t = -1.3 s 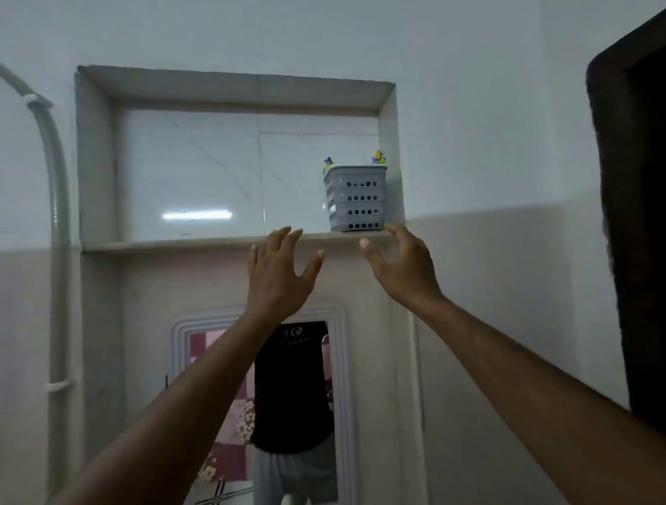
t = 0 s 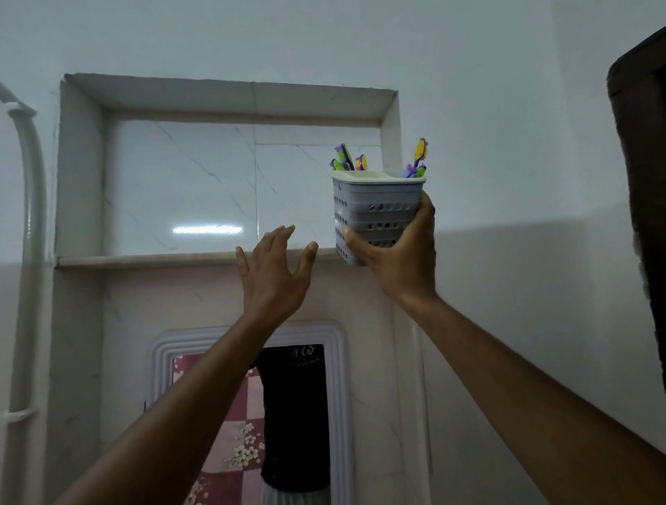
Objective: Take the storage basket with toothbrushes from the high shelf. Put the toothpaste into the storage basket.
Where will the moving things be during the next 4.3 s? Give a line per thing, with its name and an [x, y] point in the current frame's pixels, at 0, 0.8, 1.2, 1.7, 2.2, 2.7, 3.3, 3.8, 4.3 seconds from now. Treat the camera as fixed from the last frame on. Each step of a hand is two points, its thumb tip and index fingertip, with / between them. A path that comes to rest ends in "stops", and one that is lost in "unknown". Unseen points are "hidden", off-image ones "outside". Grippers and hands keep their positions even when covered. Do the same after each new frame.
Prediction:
gray toothbrush storage basket: [379, 217] outside outside outside outside outside outside outside outside
left hand: [311, 243]/[291, 226] outside/[282, 498] outside outside outside outside outside outside outside
right hand: [346, 229]/[415, 190] outside/[403, 503] outside outside outside outside outside outside outside

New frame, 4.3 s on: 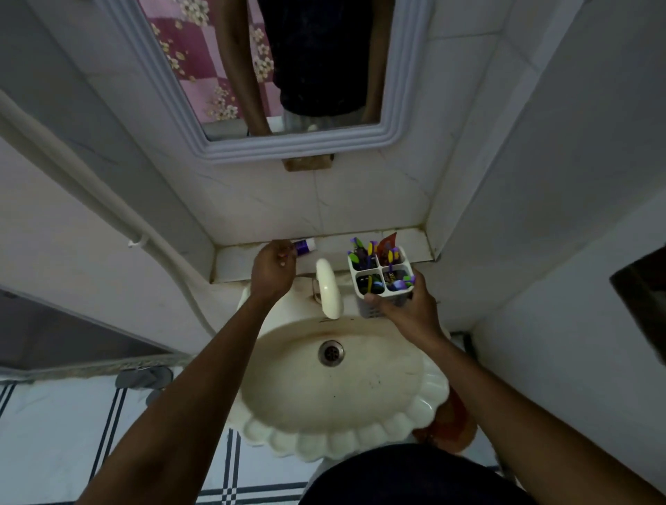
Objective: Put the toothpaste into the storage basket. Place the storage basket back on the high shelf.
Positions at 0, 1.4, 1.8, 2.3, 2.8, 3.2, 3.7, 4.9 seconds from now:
gray toothbrush storage basket: [381, 279] [381, 284] [385, 285] [387, 285] [377, 286] [392, 283] [478, 167] hidden
red and purple toothpaste tube with white cap: [295, 249] [346, 260] [381, 287] [390, 298] [389, 308] stops
left hand: [292, 253]/[289, 248] [343, 256]/[335, 248] [361, 273]/[360, 274] [370, 284]/[364, 283] [334, 254]/[340, 249] [330, 253]/[330, 251] [371, 166]/[359, 158] unknown
right hand: [368, 300]/[396, 278] [365, 309]/[395, 280] [368, 309]/[395, 280] [367, 310]/[396, 279] [352, 319]/[398, 276] [362, 301]/[411, 267] [443, 168]/[516, 123] unknown

